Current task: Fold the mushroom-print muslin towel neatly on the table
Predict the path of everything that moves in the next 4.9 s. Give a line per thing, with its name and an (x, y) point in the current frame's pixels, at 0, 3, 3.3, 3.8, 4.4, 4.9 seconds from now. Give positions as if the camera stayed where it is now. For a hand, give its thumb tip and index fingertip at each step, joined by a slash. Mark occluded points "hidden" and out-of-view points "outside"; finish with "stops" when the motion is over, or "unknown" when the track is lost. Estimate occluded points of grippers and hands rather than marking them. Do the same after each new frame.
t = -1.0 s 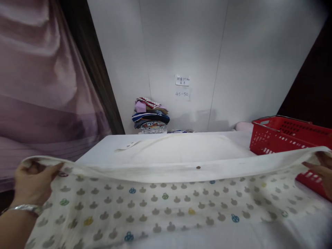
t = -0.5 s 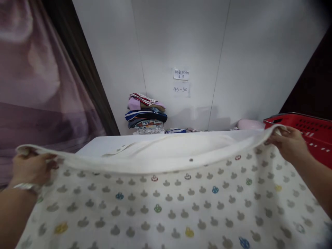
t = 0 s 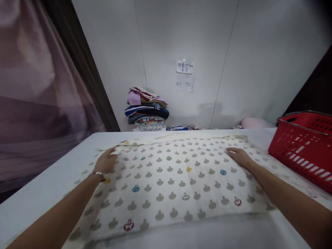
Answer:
mushroom-print muslin towel: (179, 180) (191, 227) (191, 227) (186, 210) (187, 209) (188, 222)
left hand: (119, 156)/(119, 152) outside (128, 180)/(132, 175) (127, 162)/(129, 162) (125, 160)/(128, 159) (111, 218)/(114, 219)

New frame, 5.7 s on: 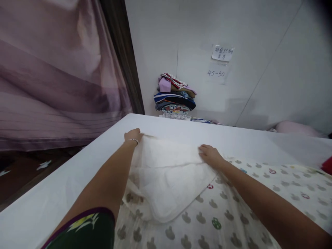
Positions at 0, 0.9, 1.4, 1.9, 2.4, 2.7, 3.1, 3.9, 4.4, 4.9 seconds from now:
mushroom-print muslin towel: (218, 204) (208, 207) (197, 202) (201, 191) (198, 211) (202, 231) (204, 235) (207, 225) stops
left hand: (143, 135)/(140, 135) (126, 183)/(127, 177) (123, 166)/(123, 168) (141, 139)/(141, 138) (135, 158)/(137, 162) (135, 189)/(138, 190) (131, 202)/(136, 203) (100, 155)/(108, 150) (87, 167)/(96, 160) (80, 173)/(91, 164)
right hand: (201, 154)/(198, 148) (151, 208)/(146, 202) (138, 195)/(137, 184) (135, 182)/(137, 174) (138, 192)/(131, 189) (137, 202)/(137, 199) (140, 199)/(140, 194) (184, 181)/(180, 174) (204, 168)/(204, 153) (211, 168)/(205, 161)

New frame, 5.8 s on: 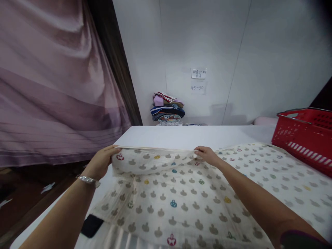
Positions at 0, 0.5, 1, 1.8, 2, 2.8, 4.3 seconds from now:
mushroom-print muslin towel: (197, 188) (202, 194) (212, 200) (217, 201) (216, 200) (215, 195) (215, 200)
left hand: (123, 150)/(123, 151) (130, 161)/(132, 161) (191, 177)/(188, 165) (195, 174)/(193, 177) (191, 168)/(190, 172) (189, 168)/(189, 167) (192, 173)/(192, 172)
right hand: (196, 152)/(195, 153) (197, 160)/(197, 162) (196, 171)/(194, 173) (209, 174)/(204, 166) (230, 166)/(225, 162) (231, 162)/(226, 158) (234, 168)/(228, 168)

